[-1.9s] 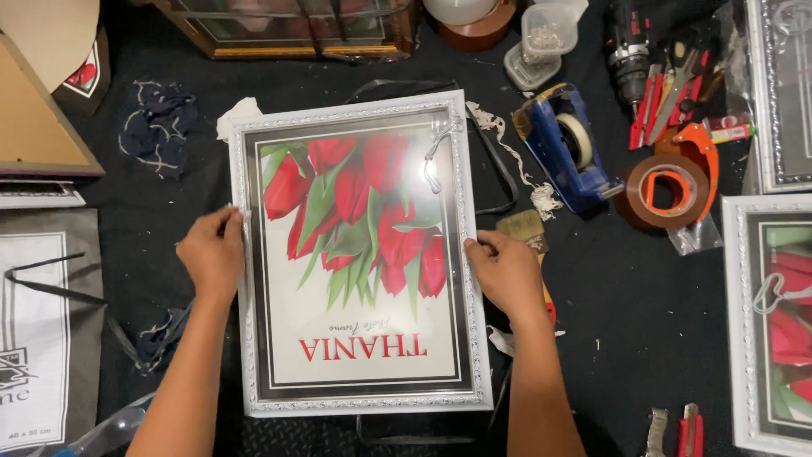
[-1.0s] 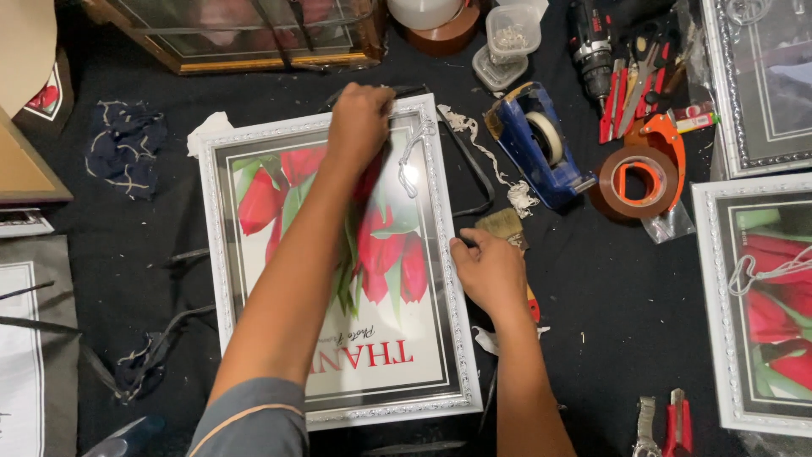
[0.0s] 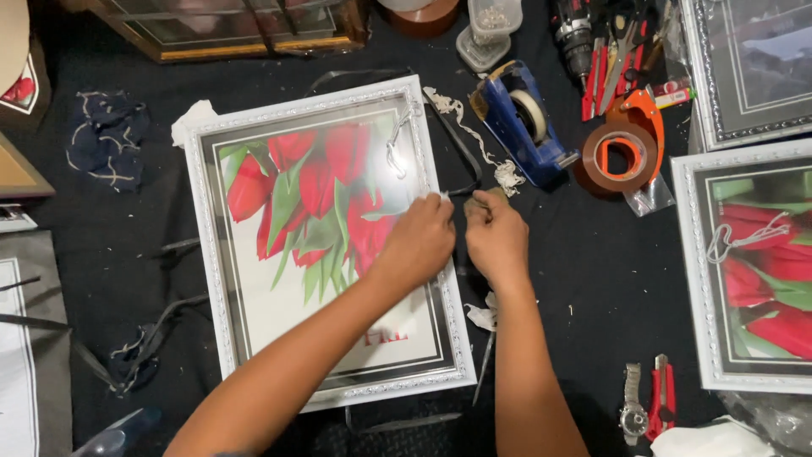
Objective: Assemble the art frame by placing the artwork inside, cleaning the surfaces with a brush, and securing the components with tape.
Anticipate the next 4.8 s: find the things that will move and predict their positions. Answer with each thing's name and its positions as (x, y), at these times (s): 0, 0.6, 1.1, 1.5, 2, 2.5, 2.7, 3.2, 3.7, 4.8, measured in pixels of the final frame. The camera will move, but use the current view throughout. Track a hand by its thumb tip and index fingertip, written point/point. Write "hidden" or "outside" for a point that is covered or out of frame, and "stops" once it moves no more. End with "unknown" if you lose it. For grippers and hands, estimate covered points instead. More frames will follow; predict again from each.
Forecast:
small white tissue wad: (445, 198) (449, 362) (348, 399) (259, 409) (224, 382) (196, 189) (191, 143) (304, 94) (407, 70) (279, 402)
left hand: (443, 229)/(442, 235) (468, 389)/(464, 392) (345, 419)/(359, 402) (263, 421)/(260, 419) (218, 387)/(222, 377) (190, 193)/(194, 185) (183, 149)/(187, 140) (301, 108)/(309, 100) (416, 96)/(413, 89) (350, 413)/(278, 387)
right hand: (477, 210)/(474, 197) (460, 217)/(462, 201) (455, 219)/(458, 205) (451, 221)/(454, 208) (448, 221)/(454, 209) (449, 219)/(456, 208) (445, 221)/(452, 208) (446, 219)/(452, 207) (445, 218)/(447, 203) (455, 216)/(455, 211)

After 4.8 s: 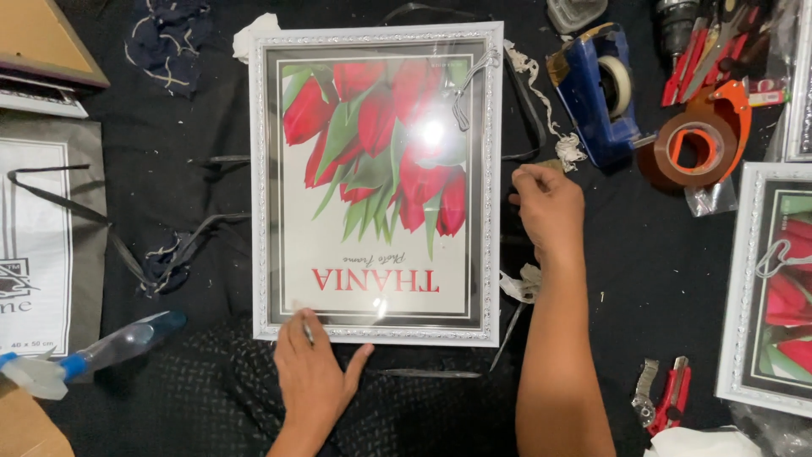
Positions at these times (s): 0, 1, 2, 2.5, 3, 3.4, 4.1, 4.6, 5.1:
small white tissue wad: (304, 324) (479, 264) (445, 218) (385, 199) (286, 165) (474, 154) (445, 129) (269, 97) (473, 84)
left hand: (369, 347)/(306, 309) (522, 343)/(489, 284) (499, 283)/(453, 229) (441, 247)/(393, 208) (355, 190)/(303, 171) (516, 211)/(487, 167) (490, 188)/(452, 145) (327, 117)/(279, 102) (522, 136)/(486, 93)

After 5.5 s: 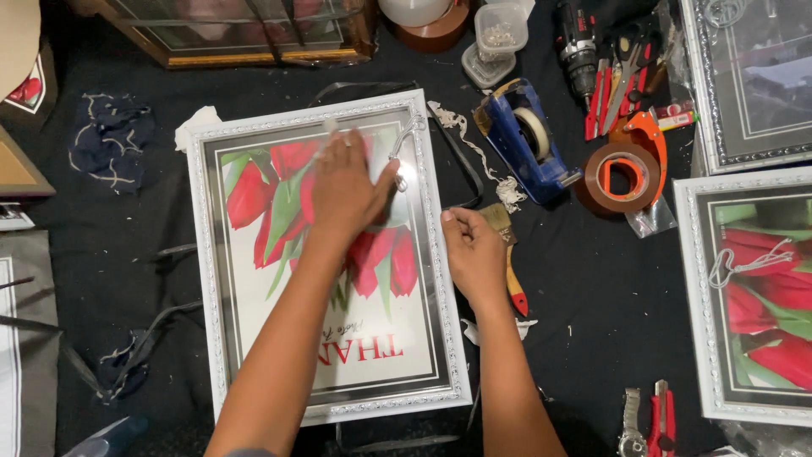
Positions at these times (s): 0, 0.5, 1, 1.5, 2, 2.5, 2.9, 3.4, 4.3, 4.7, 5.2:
small white tissue wad: (334, 127) (421, 87) (399, 88) (370, 94) (376, 96) (387, 93) (398, 84) (395, 84) (198, 121) (176, 147) (177, 174)
left hand: (400, 164)/(352, 135) (467, 127)/(429, 96) (445, 124)/(409, 92) (397, 140)/(377, 95) (421, 137)/(392, 90) (436, 136)/(400, 93) (447, 141)/(409, 87) (434, 141)/(398, 100) (247, 145)/(205, 135) (211, 157)/(192, 154) (209, 199)/(198, 189)

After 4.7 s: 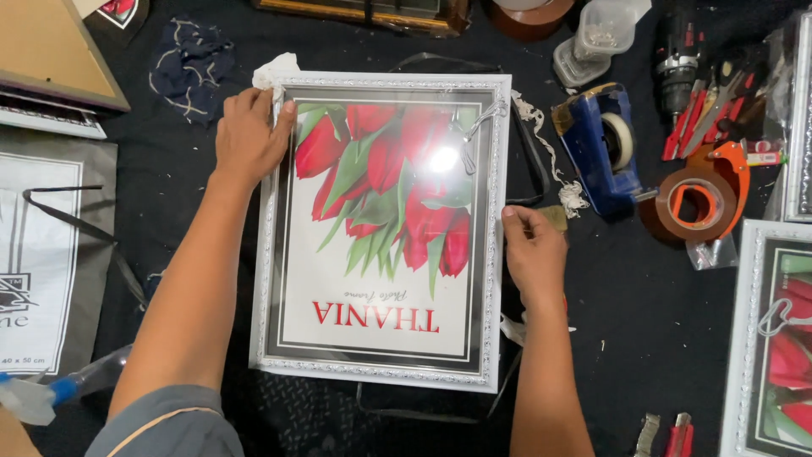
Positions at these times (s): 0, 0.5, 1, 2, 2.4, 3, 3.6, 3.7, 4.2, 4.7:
small white tissue wad: (261, 86) (258, 113) (246, 303) (380, 388) (473, 376) (505, 366) (505, 242) (505, 208) (465, 147) (428, 89)
left hand: (293, 102)/(271, 96) (284, 143)/(273, 131) (276, 357)/(258, 319) (434, 431)/(388, 377) (483, 419)/(497, 385) (490, 360)/(497, 359) (494, 243)/(492, 240) (497, 211)/(494, 207) (491, 87)/(497, 91) (415, 92)/(428, 84)
right hand: (510, 209)/(508, 210) (508, 213)/(503, 215) (507, 214)/(503, 215) (509, 217)/(503, 214) (515, 215)/(508, 213) (518, 211)/(509, 213) (537, 197)/(526, 207) (537, 197)/(523, 208) (527, 202)/(513, 205) (520, 204)/(506, 211)

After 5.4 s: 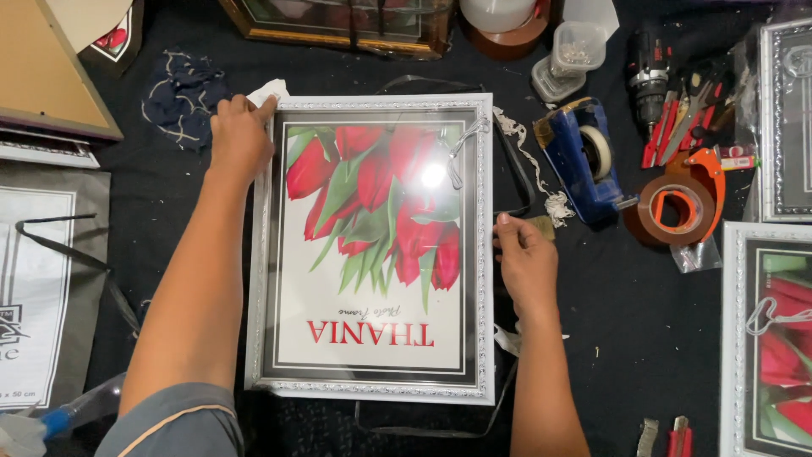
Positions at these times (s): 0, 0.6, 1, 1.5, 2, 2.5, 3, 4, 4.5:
small white tissue wad: hidden hidden (248, 358) (266, 385) (320, 378) (326, 380) (384, 386) (500, 317) (492, 186)
left hand: (260, 130)/(274, 104) (246, 272)/(259, 237) (253, 388)/(254, 357) (298, 402)/(269, 375) (328, 401)/(328, 377) (328, 397)/(327, 375) (382, 398)/(385, 388) (499, 333)/(497, 326) (488, 177)/(484, 180)
right hand: (501, 213)/(497, 222) (495, 218)/(496, 223) (498, 222)/(491, 228) (499, 222)/(491, 227) (502, 223)/(496, 222) (501, 225)/(496, 224) (505, 223)/(497, 224) (517, 213)/(511, 218) (518, 208)/(509, 216)

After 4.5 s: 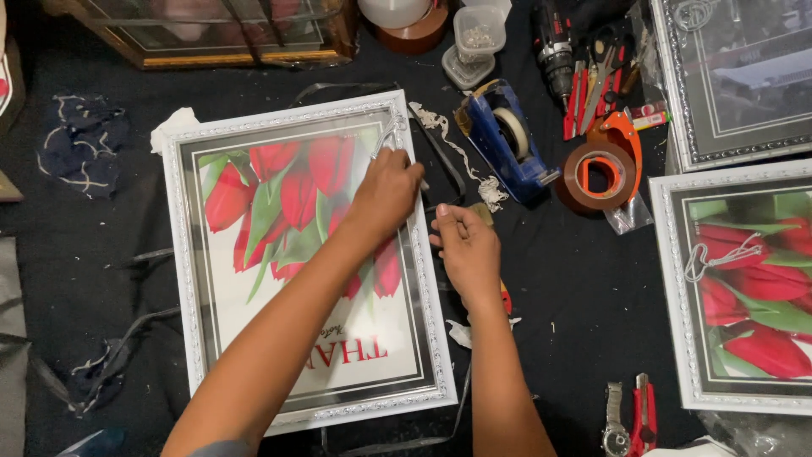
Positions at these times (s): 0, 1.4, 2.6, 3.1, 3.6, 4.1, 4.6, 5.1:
small white tissue wad: (422, 184) (174, 203) (204, 433) (249, 433) (317, 423) (320, 419) (321, 419) (334, 417)
left hand: (416, 176)/(414, 180) (166, 206)/(171, 196) (205, 442)/outside (253, 436)/(251, 456) (334, 443)/(318, 417) (344, 445)/(321, 415) (347, 445)/(323, 413) (357, 449)/(335, 412)
right hand: (441, 205)/(439, 213) (420, 217)/(429, 221) (427, 232)/(432, 230) stops

